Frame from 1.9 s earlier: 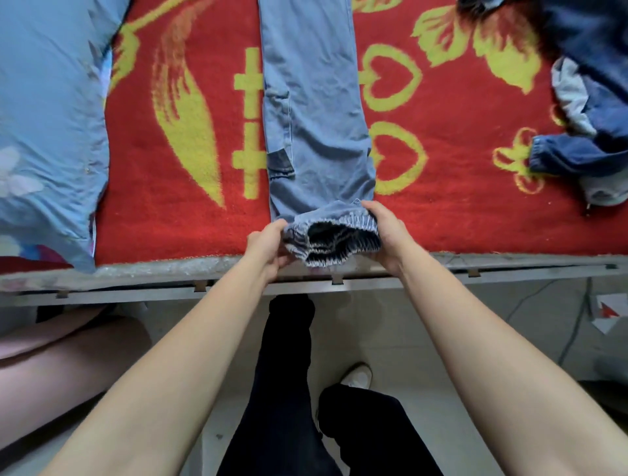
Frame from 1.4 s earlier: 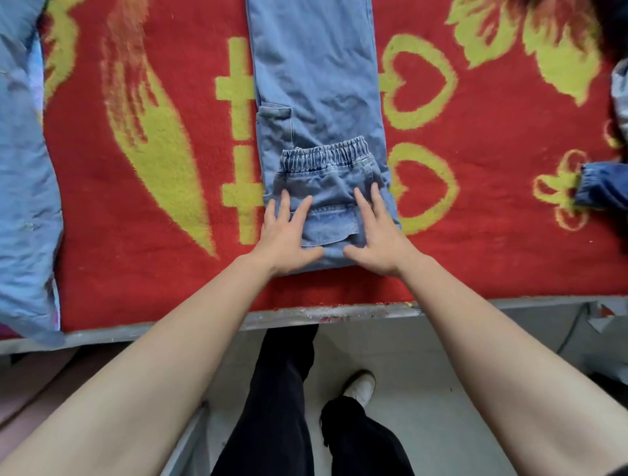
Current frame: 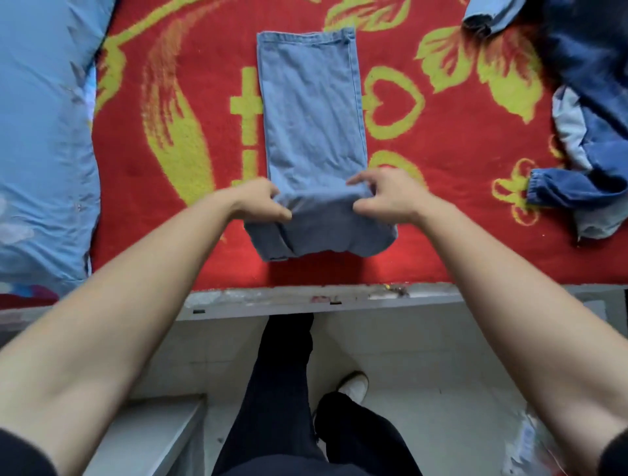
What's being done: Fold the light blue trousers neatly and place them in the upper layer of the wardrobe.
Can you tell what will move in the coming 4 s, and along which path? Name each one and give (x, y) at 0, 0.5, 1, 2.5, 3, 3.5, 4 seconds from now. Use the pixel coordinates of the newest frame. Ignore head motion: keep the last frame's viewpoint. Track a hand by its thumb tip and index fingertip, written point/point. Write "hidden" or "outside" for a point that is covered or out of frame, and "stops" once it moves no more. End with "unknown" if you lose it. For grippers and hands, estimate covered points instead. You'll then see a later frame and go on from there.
light blue trousers: (316, 177) (312, 147) (313, 153) (315, 131) (316, 155) stops
left hand: (290, 218)/(270, 216) (284, 134)/(269, 115) (289, 132)/(277, 114) (282, 49)/(286, 33) (269, 157)/(279, 146) (271, 158)/(278, 150) (296, 106)/(290, 86)
right hand: (358, 208)/(347, 186) (333, 141)/(340, 120) (327, 149)/(338, 125) (358, 45)/(355, 53) (375, 128)/(370, 114) (365, 168)/(360, 177) (333, 111)/(324, 85)

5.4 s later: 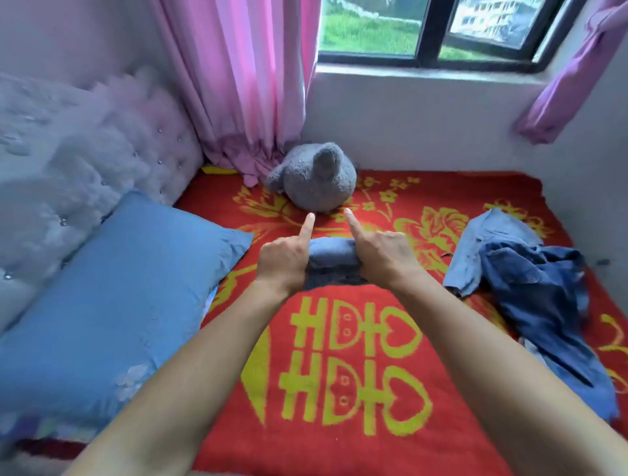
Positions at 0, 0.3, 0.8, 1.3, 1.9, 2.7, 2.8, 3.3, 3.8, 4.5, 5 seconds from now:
light blue trousers: (333, 261) (333, 285) hidden hidden hidden hidden hidden hidden hidden hidden hidden
left hand: (294, 259)/(307, 210) (279, 293)/(289, 229) unknown
right hand: (363, 258)/(348, 204) (366, 278)/(345, 242) outside unknown

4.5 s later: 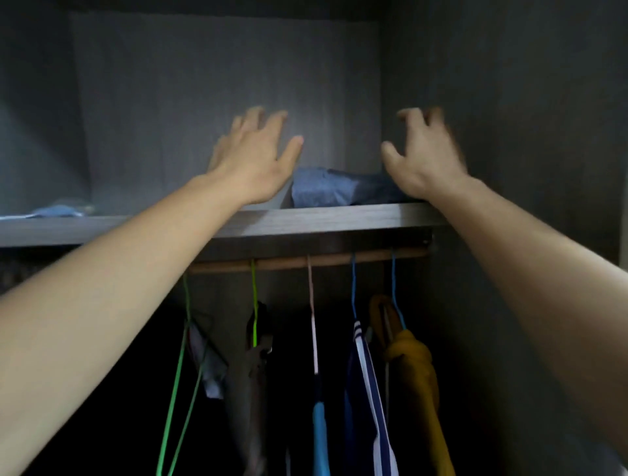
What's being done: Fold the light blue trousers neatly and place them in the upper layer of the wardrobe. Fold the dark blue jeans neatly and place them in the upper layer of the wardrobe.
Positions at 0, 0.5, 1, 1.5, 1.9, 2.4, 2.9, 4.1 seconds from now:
left hand: (298, 136)/(282, 110) (255, 365)/(236, 310) outside unknown
right hand: (383, 142)/(401, 116) (347, 344)/(370, 287) outside unknown

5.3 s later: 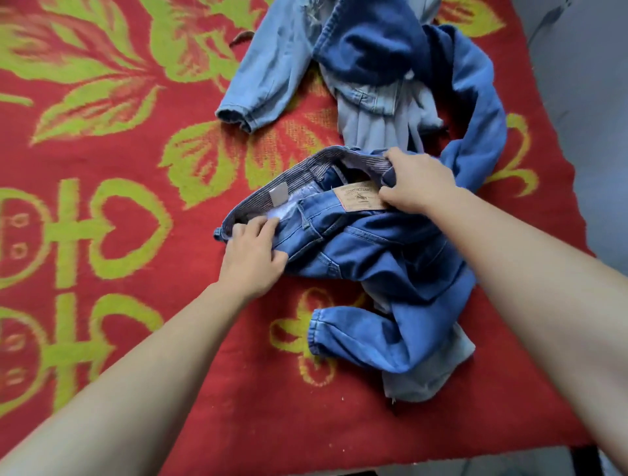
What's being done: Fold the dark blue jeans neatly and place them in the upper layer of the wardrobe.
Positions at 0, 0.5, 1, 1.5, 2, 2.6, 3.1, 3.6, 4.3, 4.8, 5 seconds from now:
dark blue jeans: (388, 245) (382, 242) hidden hidden hidden hidden hidden hidden outside (86, 365) (113, 371)
left hand: (278, 248)/(273, 220) (251, 208)/(228, 182) unknown
right hand: (384, 188)/(387, 160) (472, 160)/(430, 122) unknown

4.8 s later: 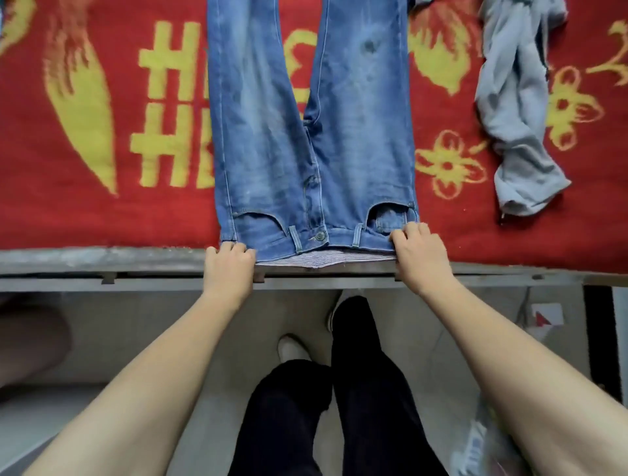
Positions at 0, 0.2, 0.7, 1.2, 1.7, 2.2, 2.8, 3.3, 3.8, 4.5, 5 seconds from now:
dark blue jeans: (312, 133) (315, 155) (319, 172) (321, 166) (312, 158) (321, 142) (274, 124) (259, 140) (267, 147) (267, 96) (268, 99)
left hand: (236, 280)/(243, 270) (266, 278)/(254, 270) (284, 268)/(294, 260) (330, 242)/(324, 245) (420, 214)/(395, 215) (408, 216)/(399, 211) (239, 223)/(237, 222) (219, 230)/(215, 224) (228, 160)/(222, 174) (230, 113)/(228, 110) (210, 51)/(201, 53)
right hand: (409, 265)/(402, 248) (381, 272)/(390, 251) (381, 266)/(380, 261) (401, 207)/(396, 213) (401, 139)/(404, 149) (410, 141)/(402, 138) (236, 128)/(242, 136) (218, 142)/(221, 148) (260, 148)/(273, 119) (274, 87)/(284, 97) (245, 25)/(261, 25)

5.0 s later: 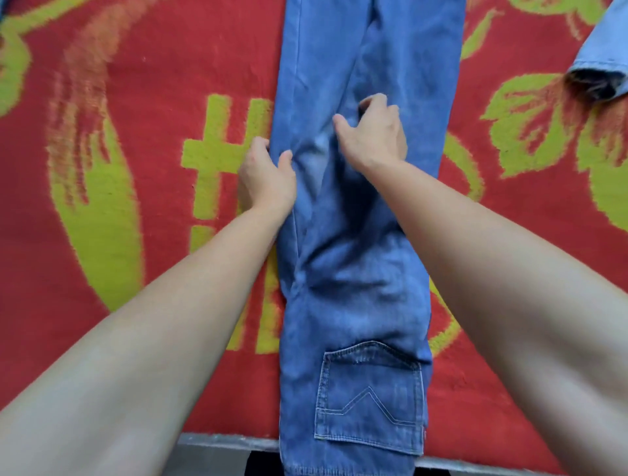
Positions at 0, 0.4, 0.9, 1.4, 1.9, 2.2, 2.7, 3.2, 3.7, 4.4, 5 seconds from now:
dark blue jeans: (358, 216) (357, 220) (356, 209) (343, 215) (343, 247) (349, 268) (381, 434) outside (377, 423) (365, 374) (364, 388)
left hand: (286, 152)/(271, 150) (350, 175)/(340, 174) (326, 150)/(319, 151) (301, 170)/(282, 172) (296, 276)/(275, 284) (322, 382)/(305, 379) outside outside outside/(286, 459) (317, 425)/(296, 436) (317, 437)/(297, 437)
right hand: (342, 115)/(363, 109) (387, 87)/(393, 87) outside/(378, 23) (348, 139)/(363, 98) (389, 274)/(419, 266) (371, 391)/(385, 388) outside outside outside (436, 434)/(444, 439) (428, 447)/(436, 447)

